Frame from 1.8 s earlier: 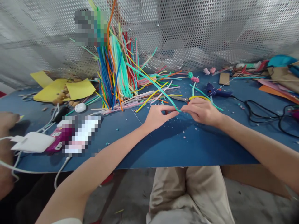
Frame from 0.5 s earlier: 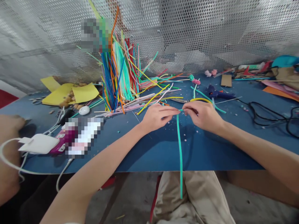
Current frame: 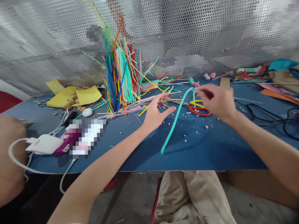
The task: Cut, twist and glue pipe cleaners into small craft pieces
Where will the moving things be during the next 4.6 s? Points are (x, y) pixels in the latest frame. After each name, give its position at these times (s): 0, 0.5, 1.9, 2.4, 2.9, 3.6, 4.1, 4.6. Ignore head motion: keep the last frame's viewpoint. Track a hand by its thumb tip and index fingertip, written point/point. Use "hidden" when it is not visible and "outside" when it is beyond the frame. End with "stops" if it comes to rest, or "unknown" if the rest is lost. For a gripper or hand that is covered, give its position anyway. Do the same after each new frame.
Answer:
mint green pipe cleaner: (177, 116) (217, 52) (181, 67) (181, 90) (176, 102) (200, 65) (174, 78) (168, 89)
left hand: (175, 109)/(170, 95) (177, 114)/(179, 113) (163, 95)/(166, 101) (174, 116)/(174, 114) (176, 118)/(175, 115) (174, 113)/(175, 108) (174, 118)/(176, 115) (176, 118)/(174, 123)
right hand: (196, 97)/(192, 95) (204, 91)/(197, 87) (187, 101)/(185, 76) (182, 117)/(179, 105) (180, 116)/(176, 109) (194, 105)/(188, 102) (188, 121)/(179, 121) (184, 119)/(179, 116)

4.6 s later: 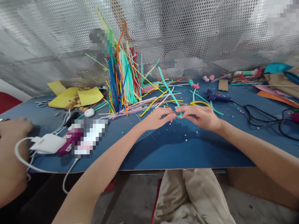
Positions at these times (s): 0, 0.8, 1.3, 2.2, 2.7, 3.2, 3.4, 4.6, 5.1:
mint green pipe cleaner: (169, 90) (174, 104) (170, 104) (176, 101) (172, 100) (164, 97) (163, 101) (166, 94) (157, 101)
thin metal wire: hidden hidden (140, 104) hidden hidden (142, 133) (147, 133) hidden hidden
left hand: (176, 117)/(174, 122) (176, 115)/(178, 113) (170, 112)/(177, 110) (173, 102)/(178, 114) (179, 109)/(177, 118) (174, 116)/(173, 115) (175, 119)/(173, 117) (174, 111)/(175, 108) (174, 112)/(174, 113)
right hand: (184, 118)/(180, 116) (184, 115)/(180, 113) (182, 115)/(179, 112) (187, 112)/(180, 110) (184, 112)/(178, 110) (182, 114)/(175, 110) (181, 116)/(176, 112) (183, 108)/(178, 106) (178, 112)/(176, 110)

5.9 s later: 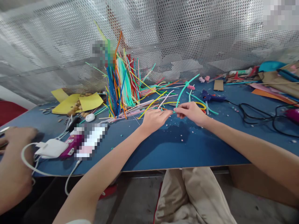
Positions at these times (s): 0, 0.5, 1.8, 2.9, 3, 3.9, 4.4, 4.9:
mint green pipe cleaner: (184, 88) (176, 98) (155, 81) (174, 95) (169, 88) (164, 102) (162, 100) (172, 74)
thin metal wire: hidden hidden hidden hidden (140, 111) (147, 132) hidden hidden
left hand: (170, 115)/(170, 113) (170, 115)/(171, 113) (170, 112)/(168, 123) (168, 116)/(172, 113) (167, 116)/(172, 113) (170, 117)/(169, 123) (170, 119)/(170, 122) (169, 116)/(169, 114)
right hand: (174, 111)/(177, 115) (177, 110)/(174, 107) (185, 115)/(175, 113) (181, 116)/(175, 112) (180, 116)/(175, 113) (181, 120)/(174, 119) (181, 121)/(174, 121) (178, 117)/(170, 113)

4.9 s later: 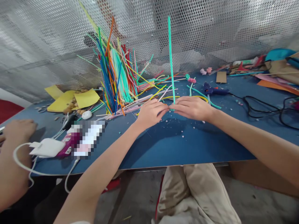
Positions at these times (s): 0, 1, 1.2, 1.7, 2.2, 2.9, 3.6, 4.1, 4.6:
mint green pipe cleaner: (171, 64) (173, 97) (178, 89) (185, 86) (179, 98) (177, 97) (193, 49) (178, 71) (172, 64)
left hand: (168, 111)/(169, 109) (165, 111)/(170, 107) (165, 109)/(172, 104) (171, 109)/(171, 107) (166, 109)/(170, 102) (165, 107)/(170, 103) (167, 108)/(170, 106) stops
right hand: (178, 113)/(170, 108) (179, 112)/(171, 108) (181, 107)/(173, 104) (185, 100)/(178, 97) (179, 109)/(173, 106) (177, 109)/(170, 104) (173, 106)/(174, 102) (173, 108)/(176, 112) (172, 110)/(177, 114)

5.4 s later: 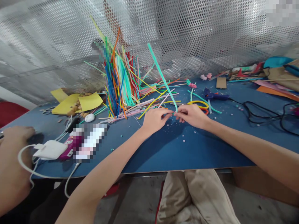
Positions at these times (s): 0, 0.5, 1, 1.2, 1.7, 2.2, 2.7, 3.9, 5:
mint green pipe cleaner: (163, 78) (197, 73) (195, 78) (176, 90) (172, 103) (176, 84) (166, 83) (183, 106) (202, 88)
left hand: (171, 115)/(173, 114) (171, 114)/(171, 114) (171, 114)/(171, 114) (171, 114)/(171, 114) (169, 116)/(174, 116) (171, 116)/(173, 112) (172, 118)/(171, 124) (170, 120)/(175, 118) (164, 106)/(160, 104)
right hand: (174, 115)/(178, 118) (173, 115)/(176, 119) (174, 115)/(177, 118) (175, 114)/(178, 118) (176, 115)/(179, 121) (175, 115)/(181, 119) (174, 119)/(177, 121) (180, 120)/(183, 123) (180, 107)/(183, 111)

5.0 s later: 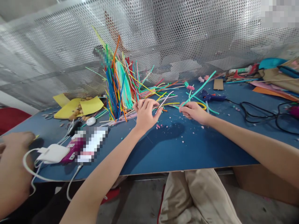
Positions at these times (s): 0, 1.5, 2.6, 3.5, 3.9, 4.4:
mint green pipe cleaner: (199, 90) (192, 91) (206, 78) (193, 79) (184, 80) (178, 79)
thin metal wire: (149, 137) hidden (141, 129) hidden hidden hidden
left hand: (163, 108)/(159, 107) (170, 116)/(170, 116) (122, 92)/(129, 95) (169, 115)/(170, 114) stops
right hand: (178, 109)/(182, 113) (176, 119)/(176, 122) (183, 109)/(184, 111) (180, 114)/(183, 117) (178, 116)/(183, 120) (177, 115)/(181, 119)

